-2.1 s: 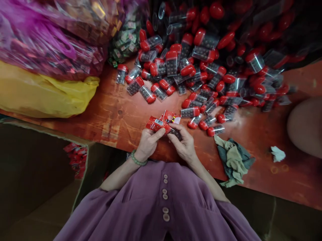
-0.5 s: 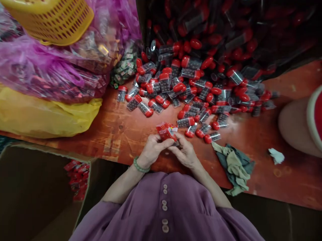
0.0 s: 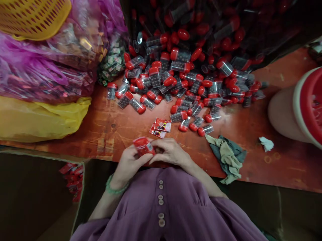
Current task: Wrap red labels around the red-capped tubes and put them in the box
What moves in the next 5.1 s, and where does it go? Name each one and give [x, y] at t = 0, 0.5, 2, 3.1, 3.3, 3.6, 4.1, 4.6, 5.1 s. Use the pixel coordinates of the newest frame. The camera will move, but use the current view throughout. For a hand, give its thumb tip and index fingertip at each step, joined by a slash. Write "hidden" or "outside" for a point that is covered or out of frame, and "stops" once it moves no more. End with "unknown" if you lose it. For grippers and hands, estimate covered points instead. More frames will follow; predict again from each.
red-capped clear tube: [179, 116] [179, 116] [179, 115] [185, 129] [179, 138] [177, 142] [176, 145] [176, 144] [172, 145]
red printed label sleeve: [156, 131] [156, 131] [161, 137] [164, 139] [162, 139] [161, 143] [163, 145] [162, 146] [162, 149]
left hand: [151, 154]/[151, 151] [81, 160]/[66, 148] [161, 141]/[161, 141] [164, 142]/[164, 141] [166, 145]/[166, 144] [167, 148]/[165, 147] [167, 148]/[166, 148] [166, 150]/[165, 150] [167, 152]/[167, 152]
right hand: [149, 159]/[150, 147] [165, 130]/[163, 124] [179, 126]/[173, 121] [186, 133]/[192, 125] [182, 143]/[186, 135] [181, 145]/[181, 142] [179, 147]/[172, 145] [174, 147]/[171, 145] [171, 148]/[167, 147]

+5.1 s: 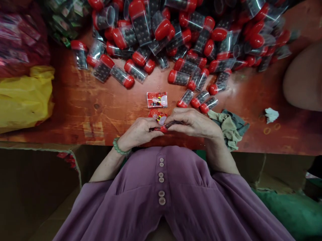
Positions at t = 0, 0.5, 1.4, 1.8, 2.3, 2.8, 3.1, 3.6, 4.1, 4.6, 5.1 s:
red-capped clear tube: [170, 125] [172, 124] [176, 133] [166, 122] [157, 121] [158, 119] [155, 126] [120, 135] hidden hidden hidden
red printed label sleeve: [158, 129] [159, 134] [164, 142] [150, 120] [137, 114] [149, 116] [146, 122] [114, 133] hidden hidden hidden
left hand: [164, 133]/[164, 132] [169, 132]/[167, 135] [174, 136]/[173, 133] [156, 125]/[154, 122] [149, 117]/[149, 115] [158, 122]/[160, 123] [156, 129]/[159, 126] [123, 142]/[128, 136] unknown
right hand: [168, 128]/[164, 127] [167, 125]/[165, 124] [172, 130]/[170, 131] [167, 126]/[164, 115] [160, 127]/[157, 119] [160, 128]/[160, 117] [156, 134]/[158, 124] [123, 147]/[127, 139] [162, 106]/[158, 101] [160, 125]/[161, 114] [165, 122]/[161, 121]

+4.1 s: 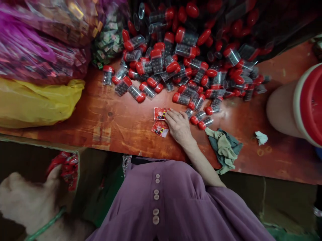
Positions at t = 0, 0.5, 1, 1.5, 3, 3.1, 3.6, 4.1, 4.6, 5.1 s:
red-capped clear tube: [189, 113] [189, 113] [189, 113] [189, 113] [173, 133] [173, 134] [172, 138] [173, 139] [172, 141] [172, 138]
red printed label sleeve: [160, 129] [164, 131] [163, 126] [164, 128] [160, 133] [160, 134] [158, 137] [157, 138] [160, 141] [159, 137]
green and grey rag: [224, 149] [224, 149] [224, 149] [223, 141] [225, 145] stops
right hand: [166, 120]/[163, 115] [163, 136]/[165, 127] [167, 134]/[163, 133] [221, 141]/[220, 140] [178, 138]/[171, 131] [176, 139]/[170, 132] [174, 140]/[167, 134] [173, 141]/[164, 140] [170, 144]/[160, 138] [172, 136]/[165, 132]

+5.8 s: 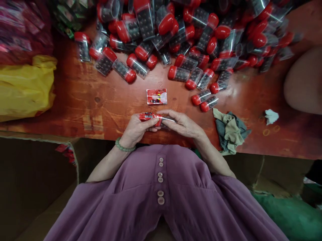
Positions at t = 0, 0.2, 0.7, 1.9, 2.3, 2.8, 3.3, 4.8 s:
red-capped clear tube: [164, 120] [159, 120] [157, 116] [152, 108] [152, 107] [150, 111] [150, 110] [161, 120]
red printed label sleeve: [149, 118] [144, 115] [140, 108] [135, 98] [135, 97] [134, 103] [134, 101] [150, 114]
left hand: [160, 118]/[159, 119] [150, 112]/[152, 110] [155, 109]/[153, 108] [150, 104]/[149, 104] [147, 103]/[148, 102] [139, 101]/[139, 101] [148, 108]/[149, 108] [160, 123]/[159, 121]
right hand: [163, 122]/[155, 114] [161, 120]/[153, 111] [155, 122]/[152, 106] [153, 114]/[147, 99] [153, 113]/[148, 101] [153, 116]/[147, 105] [153, 116]/[149, 103] [161, 126]/[157, 112]

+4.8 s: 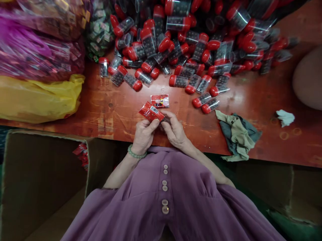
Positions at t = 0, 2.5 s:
right hand: [162, 123]/[158, 111] [166, 107]/[161, 104]

